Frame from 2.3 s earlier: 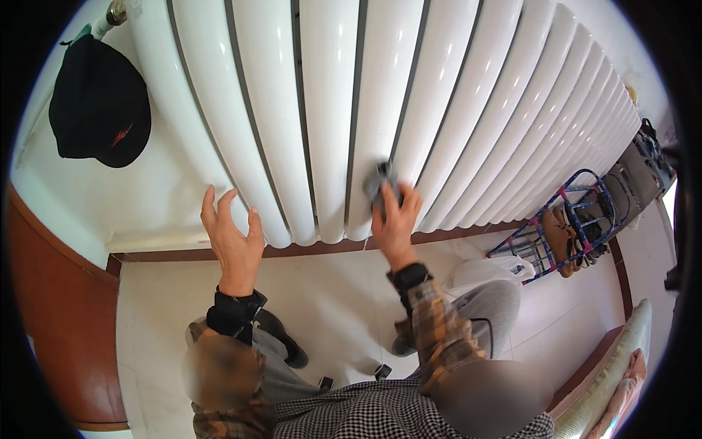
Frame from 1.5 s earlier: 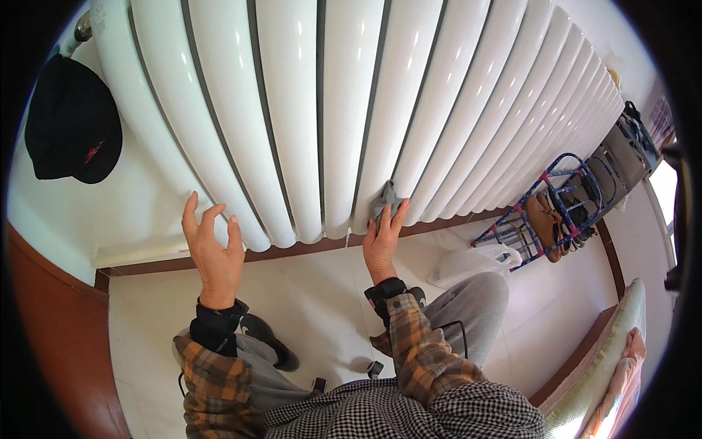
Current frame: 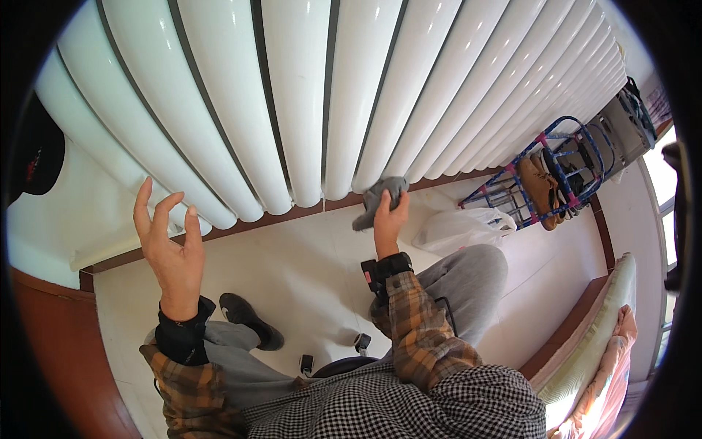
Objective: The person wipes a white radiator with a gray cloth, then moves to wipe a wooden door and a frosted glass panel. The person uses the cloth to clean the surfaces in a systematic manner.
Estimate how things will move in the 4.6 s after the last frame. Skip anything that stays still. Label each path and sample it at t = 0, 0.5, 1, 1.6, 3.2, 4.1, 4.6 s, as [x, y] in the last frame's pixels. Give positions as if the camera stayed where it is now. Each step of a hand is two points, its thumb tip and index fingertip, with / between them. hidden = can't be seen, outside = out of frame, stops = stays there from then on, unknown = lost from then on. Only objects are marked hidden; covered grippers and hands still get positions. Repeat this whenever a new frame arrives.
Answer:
gray cloth: [382, 199] [408, 198] [340, 209] [340, 199] [281, 223] [255, 229] [127, 67]
left hand: [187, 211]/[179, 197] [185, 213]/[177, 198] [191, 212]/[183, 200] [181, 225]/[169, 211] [185, 213]/[182, 203] [128, 280]/[128, 273] [124, 315]/[116, 306]
right hand: [380, 195]/[390, 191] [411, 194]/[420, 194] [349, 198]/[348, 200] [343, 189]/[348, 185] [281, 219]/[288, 211] [256, 224]/[264, 209] [125, 100]/[131, 58]

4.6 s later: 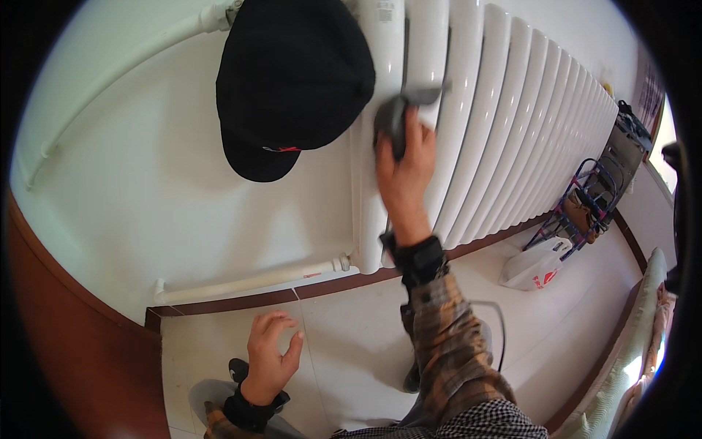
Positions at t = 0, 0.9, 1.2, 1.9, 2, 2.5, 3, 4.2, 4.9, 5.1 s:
gray cloth: [397, 117] [387, 254] [341, 265] [242, 279] [246, 272] [182, 287] [126, 7] [44, 131] hidden hidden
left hand: [302, 336]/[295, 326] [254, 316]/[250, 304] [258, 326]/[253, 311] [208, 355]/[198, 335] [202, 356]/[190, 334] [181, 333]/[174, 322] [145, 335]/[138, 327] [153, 361]/[149, 353] [101, 375]/[90, 375] [89, 388]/[73, 390]
right hand: [385, 140]/[407, 113] [379, 254]/[392, 243] [339, 275]/[346, 261] [241, 288]/[244, 278] [248, 287]/[252, 281] [189, 301]/[192, 298] [136, 36]/[130, 15] [49, 136]/[45, 124] unknown

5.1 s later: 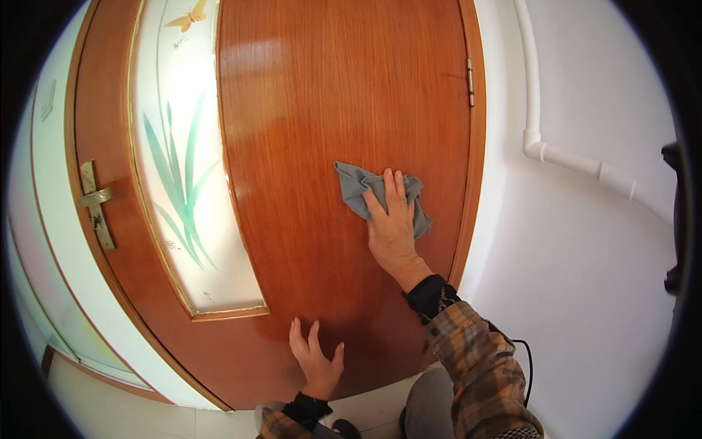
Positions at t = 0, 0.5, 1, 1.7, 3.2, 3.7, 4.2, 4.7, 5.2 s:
gray cloth: [375, 196] [398, 48] [320, 5] [293, 28] [434, 60] [449, 11] [391, 18] outside [275, 6]
left hand: [341, 346]/[320, 324] [315, 340]/[305, 309] [319, 338]/[309, 310] [324, 339]/[309, 309] [316, 343]/[300, 313] [316, 343]/[299, 314] [321, 341]/[306, 313] [324, 340]/[312, 311] [322, 340]/[312, 310]
right hand: [375, 216]/[365, 192] [382, 72]/[388, 45] [315, 28]/[310, 6] [302, 52]/[298, 27] [424, 80]/[432, 59] [449, 24]/[463, 5] [374, 36]/[377, 17] [346, 17]/outside [279, 31]/[266, 6]

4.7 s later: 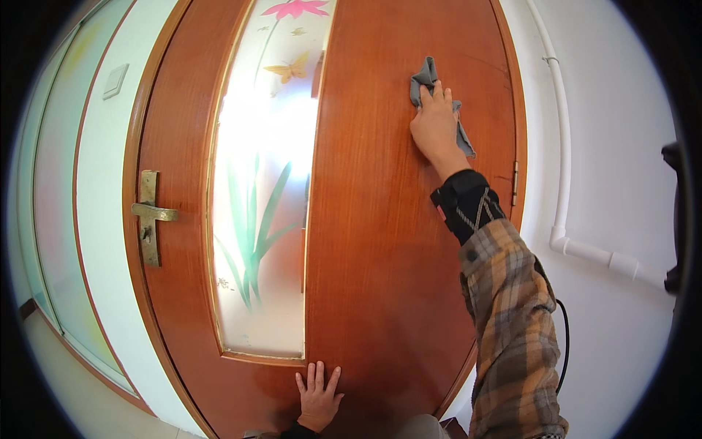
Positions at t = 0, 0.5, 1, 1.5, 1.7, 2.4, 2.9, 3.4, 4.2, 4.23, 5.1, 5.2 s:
gray cloth: [430, 90] [368, 85] [384, 158] [398, 232] [446, 205] [463, 197] [499, 210] [514, 227] [395, 214] [382, 220] [493, 110] [504, 120]
right hand: [423, 109]/[424, 90] [367, 111]/[360, 83] [395, 187]/[383, 162] [412, 255]/[402, 234] [442, 228]/[441, 206] [451, 225]/[453, 204] [486, 234]/[493, 216] [502, 244]/[511, 228] [399, 245]/[392, 219] [402, 244]/[393, 218] [492, 115]/[493, 104] [500, 126]/[505, 116]

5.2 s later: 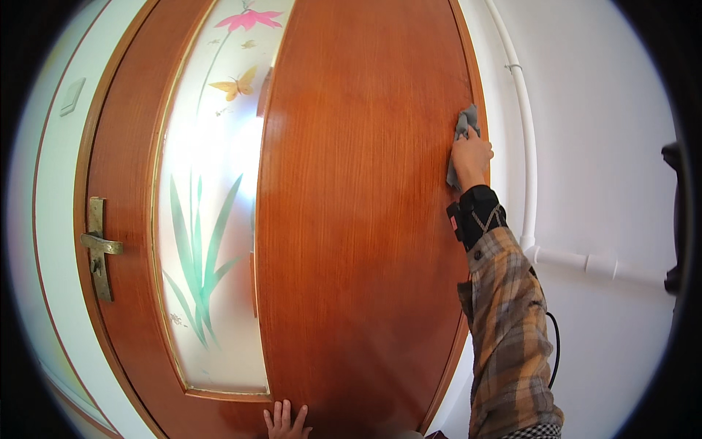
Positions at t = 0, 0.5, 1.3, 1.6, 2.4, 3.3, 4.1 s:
gray cloth: [464, 132] [275, 113] [359, 152] [305, 267] [305, 360] [218, 222] [187, 205]
left hand: [311, 429]/[305, 407] [311, 431]/[309, 410] [308, 432]/[308, 409] [305, 431]/[300, 414] [309, 385]/[312, 363] [204, 260]/[236, 219] [182, 237]/[188, 194]
right hand: [460, 138]/[465, 128] [301, 136]/[284, 113] [363, 191]/[350, 164] [318, 299]/[299, 277] [348, 408]/[350, 390] [353, 413]/[347, 401] [357, 412]/[351, 401]

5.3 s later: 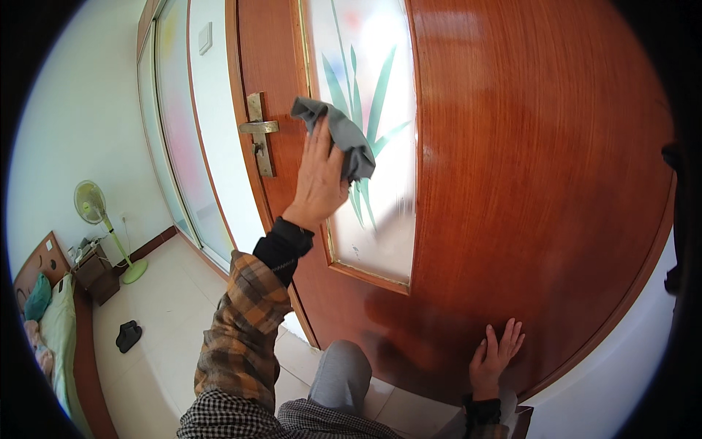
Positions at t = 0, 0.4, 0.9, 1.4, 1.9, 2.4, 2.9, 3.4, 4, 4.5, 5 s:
gray cloth: [341, 136] [353, 245] [351, 248] [402, 249] [391, 273] [320, 234] [309, 169] [261, 68] [315, 104] [316, 148] [317, 167]
left hand: [340, 177]/[346, 144] [354, 271]/[353, 243] [351, 273]/[351, 241] [391, 280]/[402, 258] [387, 291]/[390, 269] [323, 251]/[306, 219] [304, 187]/[305, 146] [271, 75]/[262, 57] [320, 127]/[303, 91] [325, 170]/[310, 138] [321, 198]/[311, 159]

